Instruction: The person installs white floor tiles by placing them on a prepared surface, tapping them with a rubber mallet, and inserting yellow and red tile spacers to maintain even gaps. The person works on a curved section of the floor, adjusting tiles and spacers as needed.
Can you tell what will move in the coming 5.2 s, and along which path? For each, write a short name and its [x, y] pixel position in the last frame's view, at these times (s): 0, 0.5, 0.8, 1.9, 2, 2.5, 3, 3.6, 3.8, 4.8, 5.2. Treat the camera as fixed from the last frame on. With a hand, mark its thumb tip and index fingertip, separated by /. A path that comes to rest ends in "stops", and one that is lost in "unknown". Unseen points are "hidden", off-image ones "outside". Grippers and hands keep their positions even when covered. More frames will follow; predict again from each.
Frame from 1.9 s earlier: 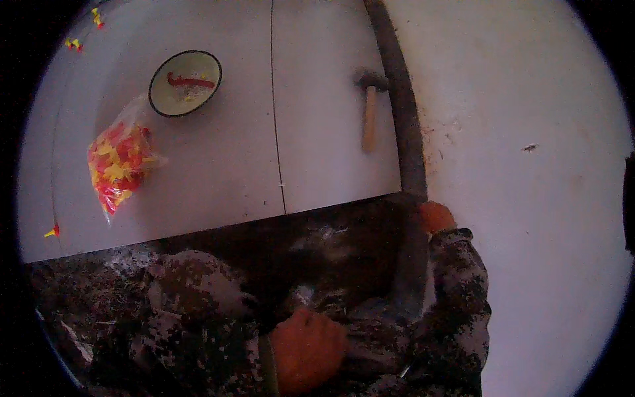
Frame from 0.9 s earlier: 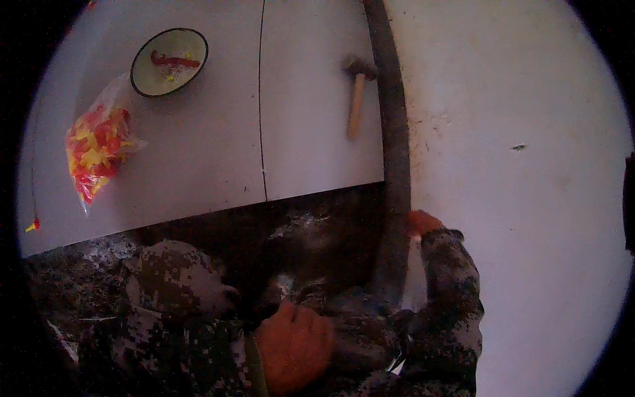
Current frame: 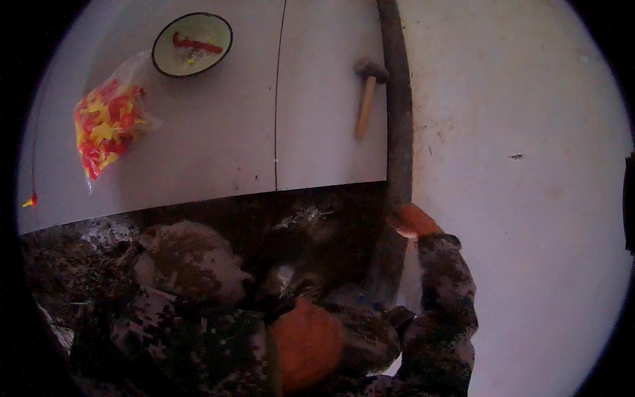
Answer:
rubber mallet with wooden handle: [369, 91] [369, 91] [369, 91] [369, 91] [369, 91] [369, 91] [369, 91] [369, 91] [369, 91] [368, 165] [324, 225]
metal trowel: [389, 214] [347, 206] [337, 227] [357, 226] [367, 249] [380, 248] [375, 254] [340, 274] [326, 284] stops
left hand: [321, 339]/[333, 320] [318, 349]/[329, 332] [319, 346]/[331, 329] [327, 341]/[353, 324] [325, 341]/[352, 324] [252, 130]/[263, 106] [257, 140]/[279, 119] [251, 182]/[269, 153] [232, 239]/[258, 224] [268, 114]/[294, 88] [266, 113]/[293, 87]
right hand: [388, 222]/[390, 219] [356, 229]/[360, 224] [348, 240]/[350, 233] [363, 237]/[367, 233] [371, 251]/[375, 247] [381, 258]/[380, 252] [383, 260]/[382, 253] [342, 256]/[345, 255] [349, 229]/[351, 229] [333, 183]/[320, 186] [301, 238]/[282, 237]

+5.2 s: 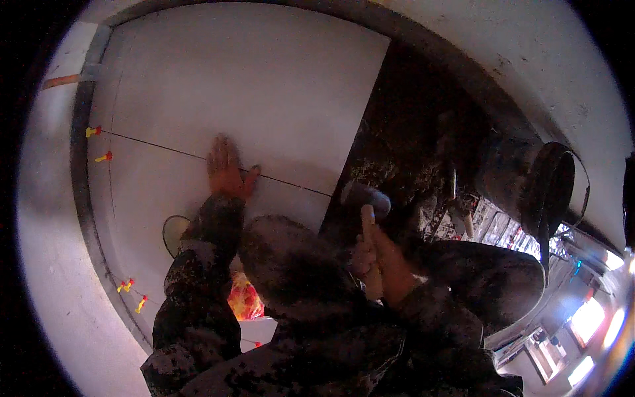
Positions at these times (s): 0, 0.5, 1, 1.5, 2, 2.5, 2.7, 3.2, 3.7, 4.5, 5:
rubber mallet with wooden handle: [368, 223] [352, 237] [362, 204] [360, 158] [344, 184] [391, 173] [379, 168] [392, 169] [376, 168] [358, 221] [355, 230]
right hand: [376, 222]/[363, 238] [358, 229]/[348, 255] [370, 203]/[361, 225] [340, 180]/[362, 181] [330, 208]/[355, 204] [396, 169]/[378, 179] [384, 170]/[370, 183] [390, 168]/[376, 182] [376, 175]/[367, 190] [355, 224]/[347, 249] [364, 223]/[348, 256]

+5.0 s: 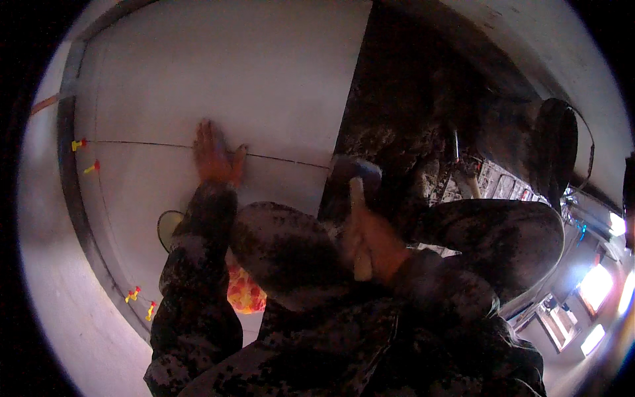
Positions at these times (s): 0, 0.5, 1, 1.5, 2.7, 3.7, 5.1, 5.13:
rubber mallet with wooden handle: [357, 198] [358, 193] [309, 73] [304, 62] [246, 15] [283, 52] [334, 93] [318, 93]
left hand: [240, 145]/[211, 122] [242, 148]/[212, 124] [248, 146]/[216, 120] [250, 153]/[218, 129] [266, 158]/[236, 133] [272, 152]/[233, 138] [295, 178]/[279, 157] [294, 180]/[278, 160]
right hand: [366, 191]/[353, 230] [358, 199]/[354, 220] [318, 107]/[332, 107] [325, 94]/[332, 91] [274, 39]/[286, 34] [327, 76]/[330, 69] [372, 127]/[382, 121] [363, 125]/[373, 119]

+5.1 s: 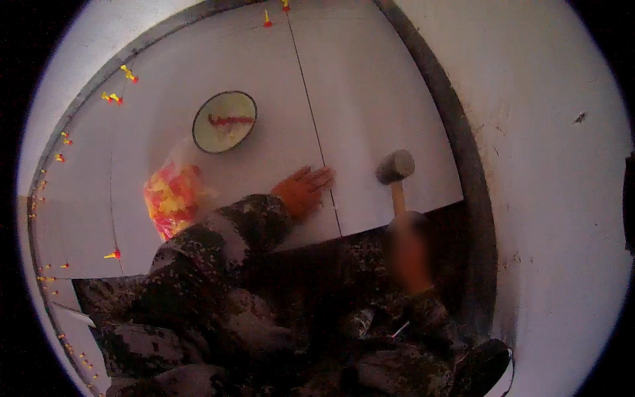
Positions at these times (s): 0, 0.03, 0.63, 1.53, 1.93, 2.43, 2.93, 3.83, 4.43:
rubber mallet with wooden handle: [398, 193] [393, 182] [430, 151] [426, 182] [437, 184] [427, 185] [341, 165] [361, 242] [402, 217]
left hand: [317, 202]/[329, 181] [314, 203]/[327, 181] [338, 187]/[342, 155] [322, 179]/[329, 149] [325, 179]/[334, 149] [320, 180]/[328, 149] [280, 191]/[291, 170] [329, 175]/[334, 148] [328, 178]/[330, 147]
right hand: [393, 231]/[398, 237] [392, 223]/[397, 229] [423, 182]/[425, 188] [417, 212]/[416, 220] [426, 208]/[424, 216] [417, 216]/[414, 223] [346, 208]/[349, 209] [360, 285]/[368, 287] [397, 257]/[401, 262]

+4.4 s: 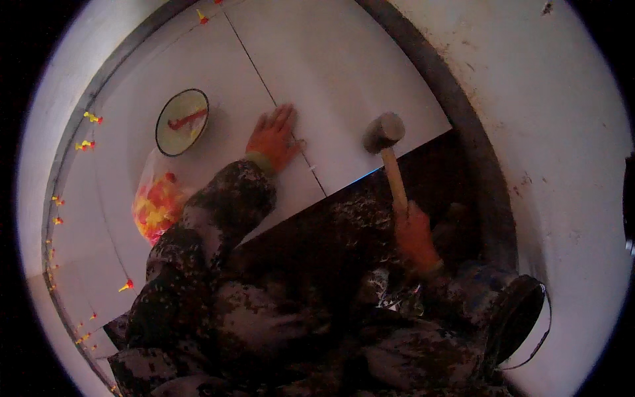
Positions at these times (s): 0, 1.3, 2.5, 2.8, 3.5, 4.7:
rubber mallet with wooden handle: [390, 161] [405, 125] outside outside outside outside
left hand: [301, 141]/[294, 110] [281, 101]/[274, 76] [290, 90]/[269, 67] unknown
right hand: [395, 206]/[402, 211] [404, 166]/[407, 174] [340, 1]/outside [340, 7]/[347, 12] [351, 22]/[357, 27] [273, 2]/[283, 6]

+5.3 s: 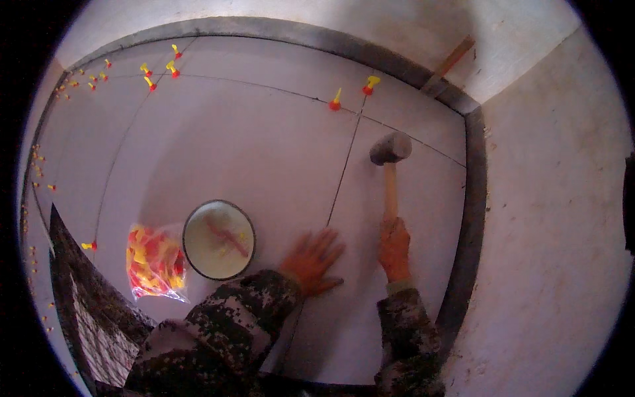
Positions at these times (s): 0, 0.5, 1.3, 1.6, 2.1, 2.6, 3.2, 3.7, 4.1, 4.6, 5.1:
rubber mallet with wooden handle: [391, 176] [379, 202] [413, 256] [410, 292] [413, 292] [413, 292] [413, 292] [413, 292] [413, 292] [413, 292] hidden
left hand: [341, 281]/[342, 245] [341, 276]/[342, 242] [334, 280]/[330, 247] [314, 321]/[315, 300] [152, 260]/[153, 259] [292, 132]/[288, 106] [310, 115]/[310, 93] [213, 99]/[202, 80] [101, 232]/[90, 225] [201, 301]/[196, 285] [184, 337]/[183, 324]
right hand: [382, 219]/[387, 224] [373, 243]/[379, 247] [409, 280]/[395, 281] [392, 322]/[395, 320] [376, 303]/[390, 289] [364, 253]/[380, 234] [368, 257]/[384, 235] [369, 256]/[386, 235] [371, 248]/[387, 228] [371, 268]/[380, 262] [410, 293]/[420, 285]

